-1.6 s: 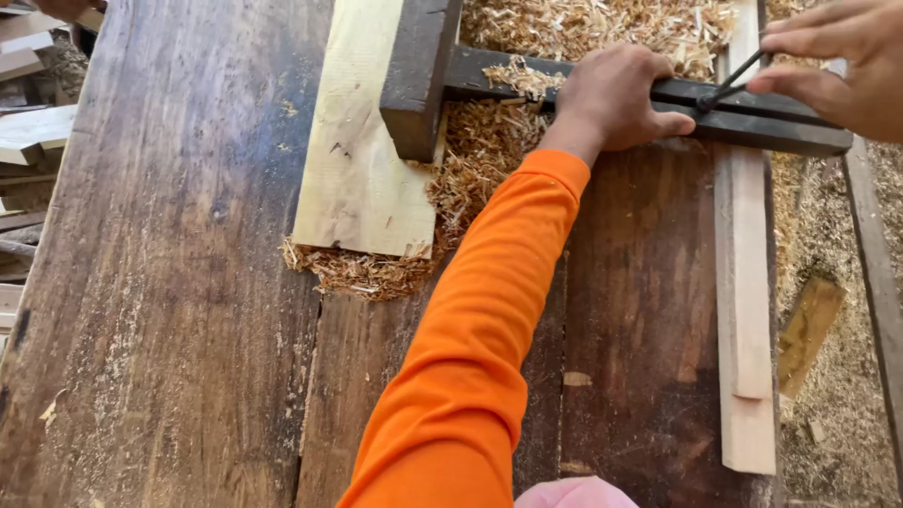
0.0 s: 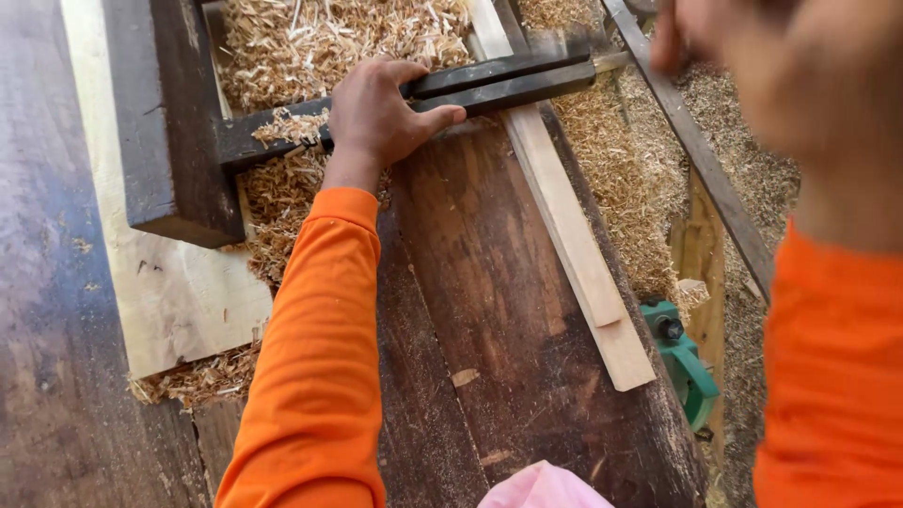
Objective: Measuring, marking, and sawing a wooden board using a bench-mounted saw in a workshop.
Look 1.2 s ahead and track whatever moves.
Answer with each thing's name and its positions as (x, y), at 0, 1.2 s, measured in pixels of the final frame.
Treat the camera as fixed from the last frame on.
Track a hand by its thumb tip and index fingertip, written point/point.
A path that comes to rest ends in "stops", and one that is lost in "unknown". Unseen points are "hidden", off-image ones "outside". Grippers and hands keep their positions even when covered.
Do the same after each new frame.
right hand: (709, 46)/(682, 64) outside

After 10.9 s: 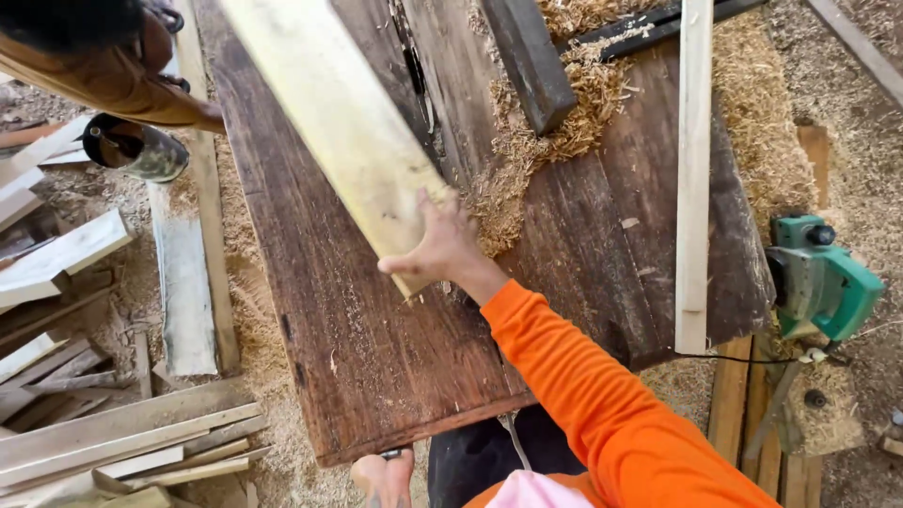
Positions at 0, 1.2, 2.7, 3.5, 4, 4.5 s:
metal bolt with triangular loop handle: hidden (383, 426) hidden outside outside outside
wide pale wooden board: (336, 113) (641, 224) (303, 277) stops
long narrow wooden strip: (694, 155) (694, 155) (722, 141) (621, 103) (416, 311) (366, 340)
long narrow wooden strip: hidden hidden hidden (631, 124) (417, 314) (365, 352)
right hand: (385, 271)/(432, 185) (592, 377)/(518, 334) (664, 258)/(707, 242) (637, 262)/(654, 256) (572, 367)/(576, 351) (527, 379)/(536, 390)

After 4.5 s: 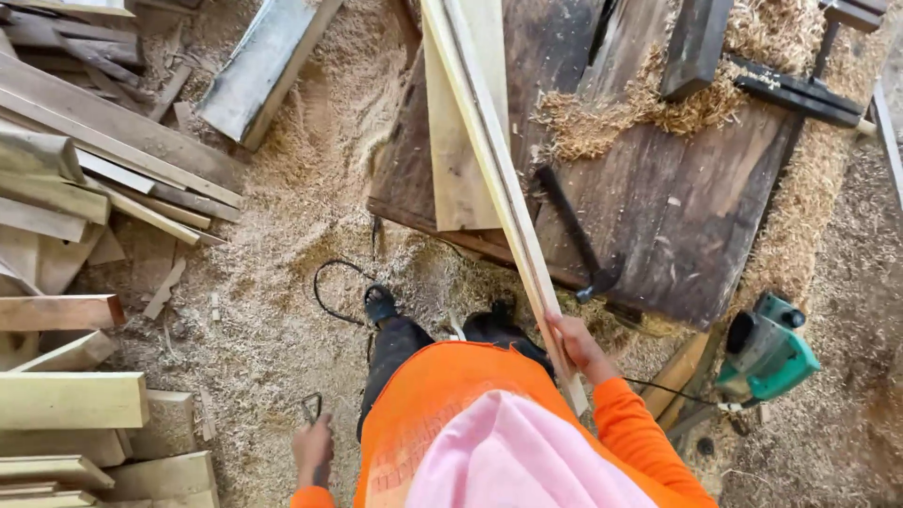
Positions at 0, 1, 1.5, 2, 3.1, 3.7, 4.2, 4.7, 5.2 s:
metal bolt with triangular loop handle: (312, 411) (297, 406) (457, 205) (491, 182) (322, 393) (320, 409) (313, 412) (305, 414) (297, 417)
long narrow wooden strip: (494, 176) (551, 180) (569, 164) (578, 167) (332, 233) (385, 316) (387, 344) outside hidden
long narrow wooden strip: (487, 183) (535, 177) (562, 163) (576, 164) (518, 156) stops
left hand: (331, 411)/(332, 430) (315, 403)/(309, 426) (480, 226)/(452, 204) (511, 207)/(481, 161) (326, 402)/(325, 406) (327, 412)/(331, 413) (336, 409)/(346, 413) (352, 435)/(354, 435) (302, 431)/(309, 426)
right hand: (553, 310)/(543, 329) (534, 291)/(545, 304) (545, 287)/(564, 280) (555, 282)/(571, 275) (468, 343)/(480, 330) (470, 345)/(480, 322) (479, 351)/(481, 329) (245, 417)/(216, 363) (472, 376)/(481, 351)

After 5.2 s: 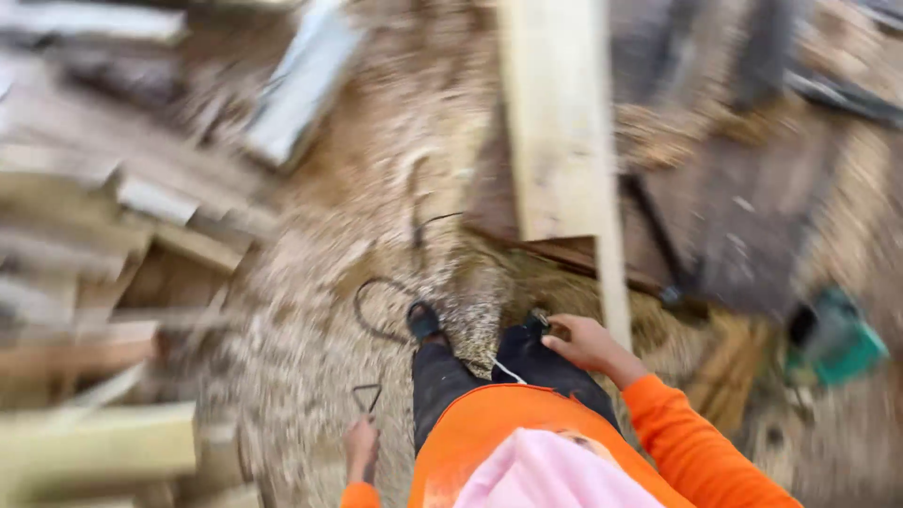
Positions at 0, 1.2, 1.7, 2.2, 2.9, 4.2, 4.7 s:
metal bolt with triangular loop handle: (367, 402) (571, 250) (785, 228) (881, 196) (900, 145) (890, 163) (897, 131)
long narrow wooden strip: (604, 176) (655, 131) (614, 80) stops
left hand: (373, 415)/(378, 411) (568, 270)/(564, 269) (771, 218)/(781, 210) (845, 114)/(837, 65) (785, 85)/(783, 38) stops
right hand: (549, 347)/(553, 325) (743, 295)/(755, 281) (779, 226)/(762, 231) (893, 198)/(876, 204) outside (889, 162)/(893, 164) (899, 129)/(898, 131)

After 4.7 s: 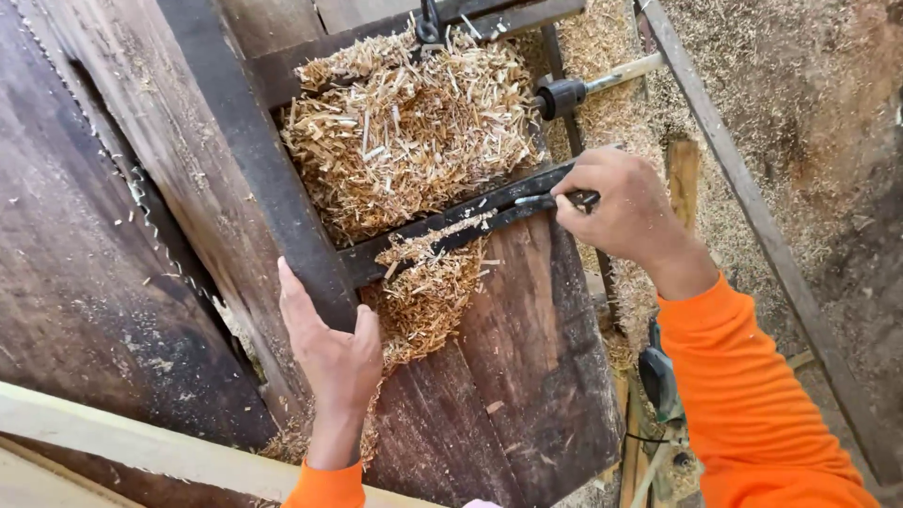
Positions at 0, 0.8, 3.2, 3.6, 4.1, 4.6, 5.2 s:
metal bolt with triangular loop handle: (562, 200) (593, 207) (709, 470) (675, 478) outside outside outside
round dark metal washer: hidden hidden (693, 462) outside outside outside outside
left hand: (356, 305)/(275, 258) (356, 305)/(278, 256) (501, 450)/(503, 417) (642, 498)/(637, 479) outside outside outside
right hand: (561, 196)/(564, 195) (594, 196)/(596, 200) (684, 464)/(683, 464) (662, 505)/(651, 498) outside outside outside

